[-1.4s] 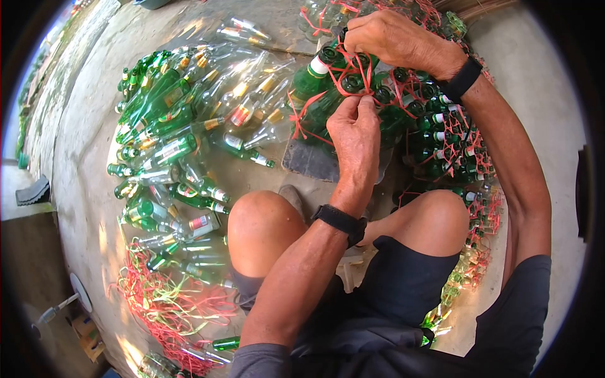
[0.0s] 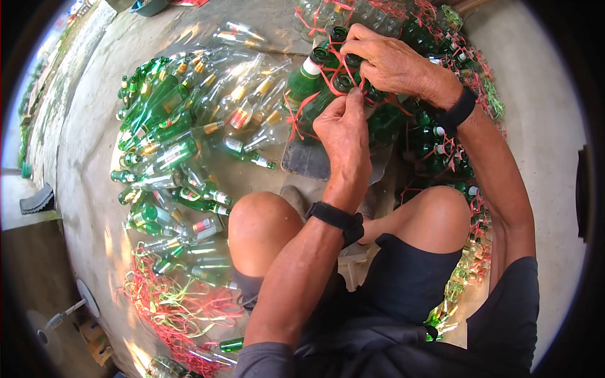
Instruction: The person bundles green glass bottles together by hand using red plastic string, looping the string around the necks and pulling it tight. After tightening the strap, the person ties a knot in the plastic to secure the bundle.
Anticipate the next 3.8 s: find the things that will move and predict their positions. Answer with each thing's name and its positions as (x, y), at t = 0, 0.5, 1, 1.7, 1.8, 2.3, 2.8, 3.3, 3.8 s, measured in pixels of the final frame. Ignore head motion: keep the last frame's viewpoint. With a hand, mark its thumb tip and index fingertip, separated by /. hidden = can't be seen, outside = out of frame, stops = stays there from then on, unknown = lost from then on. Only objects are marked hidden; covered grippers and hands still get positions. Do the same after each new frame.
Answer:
bundle of green glass bottles: (346, 94) (348, 93) (349, 98) (356, 102) (356, 99) (367, 106) (371, 113) (363, 106) (361, 104)
red plastic string: (357, 86) (354, 93) (350, 98) (345, 102) (346, 103) (351, 112) (357, 132) (370, 154) (391, 121)
left hand: (358, 91)/(366, 98) (353, 101)/(356, 99) (348, 103)/(356, 108) (339, 114)/(344, 118) (341, 114)/(347, 117) (351, 124)/(355, 128) (355, 143)/(363, 143) (349, 133)/(348, 138) (355, 96)/(356, 84)
right hand: (365, 60)/(349, 53) (368, 64)/(345, 49) (365, 102)/(365, 89) (362, 96)/(363, 89) (361, 97)/(363, 89) (395, 90)/(397, 83) (349, 120)/(361, 140) (359, 114)/(365, 133) (362, 90)/(368, 108)

